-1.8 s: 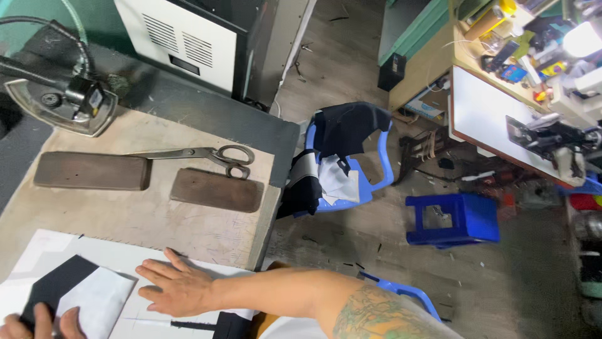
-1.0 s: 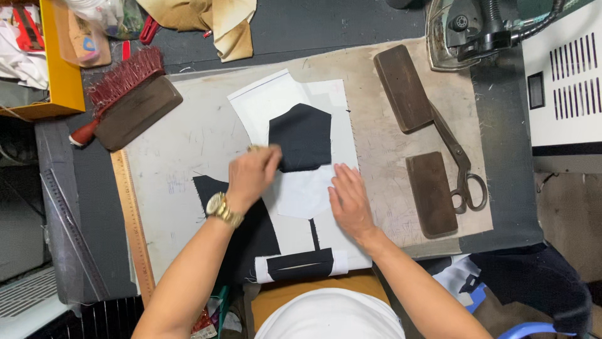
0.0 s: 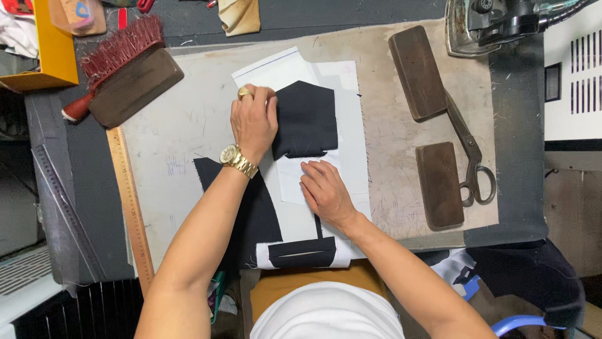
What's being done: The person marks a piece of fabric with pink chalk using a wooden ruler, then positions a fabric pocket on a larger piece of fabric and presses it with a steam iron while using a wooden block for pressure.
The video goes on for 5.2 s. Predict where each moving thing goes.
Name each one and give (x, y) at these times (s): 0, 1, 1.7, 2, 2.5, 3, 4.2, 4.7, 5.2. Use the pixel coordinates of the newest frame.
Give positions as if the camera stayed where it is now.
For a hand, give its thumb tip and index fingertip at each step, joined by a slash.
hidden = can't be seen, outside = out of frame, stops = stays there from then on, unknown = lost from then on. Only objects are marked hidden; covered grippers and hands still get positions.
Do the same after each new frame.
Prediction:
left hand: (275, 102)/(273, 98) (274, 164)/(277, 159) (286, 176)/(292, 163) (290, 172)/(295, 155) (308, 177)/(310, 162) (306, 174)/(300, 176) (310, 158)/(305, 134) (305, 157)/(311, 150) (305, 167)/(311, 158)
right hand: (301, 181)/(303, 178) (304, 164)/(299, 158) (310, 151)/(307, 150) (312, 141)/(309, 140) (314, 149)/(312, 146) (313, 179)/(309, 169) (323, 155)/(319, 147) (323, 151)/(322, 139) (324, 152)/(326, 139)

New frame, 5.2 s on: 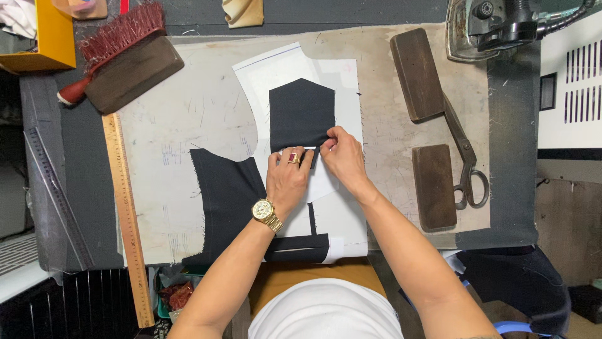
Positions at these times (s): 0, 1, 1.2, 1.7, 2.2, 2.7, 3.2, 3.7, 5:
black fabric pocket with white lining: (302, 117) (302, 116) (302, 116) (302, 116) (308, 114) (311, 164) (309, 173) (311, 171) (306, 174)
left hand: (305, 162)/(311, 153) (282, 165)/(286, 151) (281, 165)/(285, 150) (279, 163)/(283, 148) (289, 100)/(280, 77) (301, 160)/(301, 162) (284, 161)/(289, 149) (283, 165)/(294, 147) (277, 176)/(279, 157)
right hand: (325, 149)/(327, 136) (296, 171)/(302, 159) (298, 164)/(300, 159) (303, 171)/(301, 166) (300, 173)/(291, 164) (300, 172)/(291, 165) (309, 157)/(296, 150) (304, 161)/(289, 157) (300, 180)/(310, 164)

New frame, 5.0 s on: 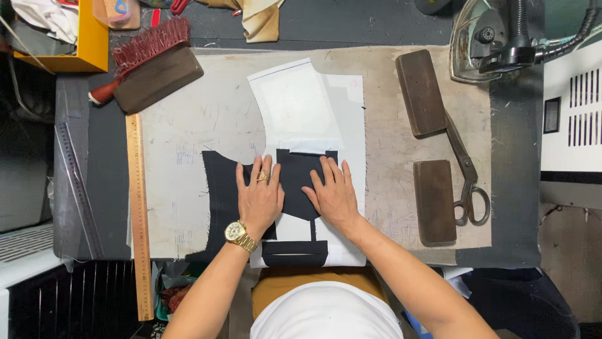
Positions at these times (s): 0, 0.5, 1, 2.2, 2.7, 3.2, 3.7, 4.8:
steam iron: (492, 44) (492, 44) (492, 44) (492, 44) (491, 35) (367, 165) (364, 173) (339, 162)
left hand: (280, 181)/(283, 163) (305, 182)/(306, 161) (307, 180)/(309, 163) (311, 185)/(318, 168) (313, 210)/(318, 197) (314, 215)/(317, 201) (315, 215)/(317, 200) (307, 219)/(309, 210)
right hand: (302, 186)/(312, 171) (317, 187)/(324, 171) (347, 158)/(344, 154) (469, 65)/(497, 46) (504, 18)/outside (367, 149)/(383, 151) (363, 170)/(378, 165) (330, 165)/(350, 159)

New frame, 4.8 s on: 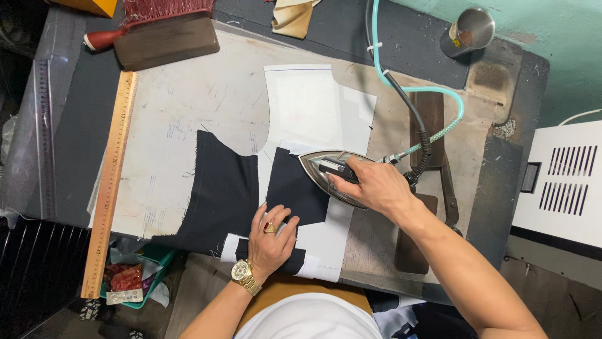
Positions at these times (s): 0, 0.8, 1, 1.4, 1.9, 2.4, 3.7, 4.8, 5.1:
steam iron: (342, 177) (320, 165) (337, 168) (337, 168) (314, 159) (375, 168) (318, 164) (410, 192) (374, 190)
long dark wooden block: (427, 130) (427, 130) (434, 127) (455, 123) (218, 142) (305, 156) (204, 103) (194, 104) (192, 104)
left hand: (293, 226)/(297, 217) (267, 186)/(272, 179) (264, 170)/(271, 164) (285, 199)/(287, 190) (216, 171)/(207, 126) (295, 173)/(309, 150) (210, 121)/(202, 97) unknown
right hand: (332, 178)/(352, 177) (313, 166)/(328, 150) (425, 138)/(435, 133) (431, 149)/(455, 138) (301, 169)/(312, 139) (372, 156)/(390, 151) (301, 159)/(327, 164) (426, 164)/(412, 180) (379, 162)/(383, 184)

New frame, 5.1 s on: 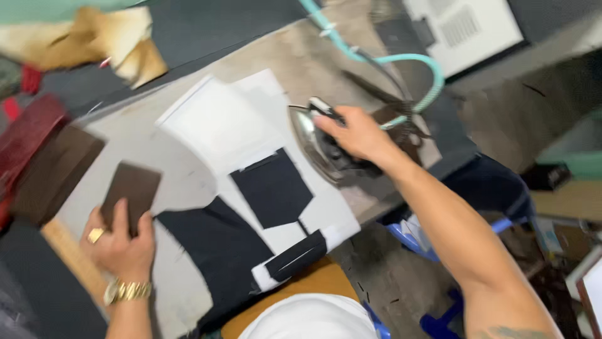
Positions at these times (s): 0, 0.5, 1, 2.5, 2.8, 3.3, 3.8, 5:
steam iron: (329, 143) (264, 177) (264, 174) (254, 170) (248, 170) (263, 163) (240, 169) (246, 170)
right hand: (315, 121)/(332, 133) (253, 188)/(278, 173) (254, 185)/(277, 169) (245, 181)/(269, 166) (241, 181)/(263, 166) (259, 177)/(279, 166) (225, 172)/(250, 170) (235, 179)/(257, 168)

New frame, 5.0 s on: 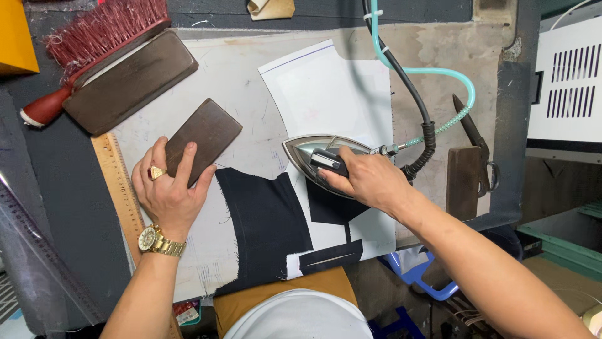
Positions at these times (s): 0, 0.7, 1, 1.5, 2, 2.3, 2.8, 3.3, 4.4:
steam iron: (331, 165) (357, 155) (346, 158) (321, 154) (354, 154) (337, 155) (333, 153) (349, 152) (337, 151)
right hand: (325, 173)/(345, 167) (360, 181)/(380, 167) (343, 181)/(364, 170) (311, 177)/(334, 168) (355, 181)/(375, 167) (336, 184)/(358, 169) (327, 182)/(352, 168) (354, 183)/(374, 167) (326, 178)/(356, 170)

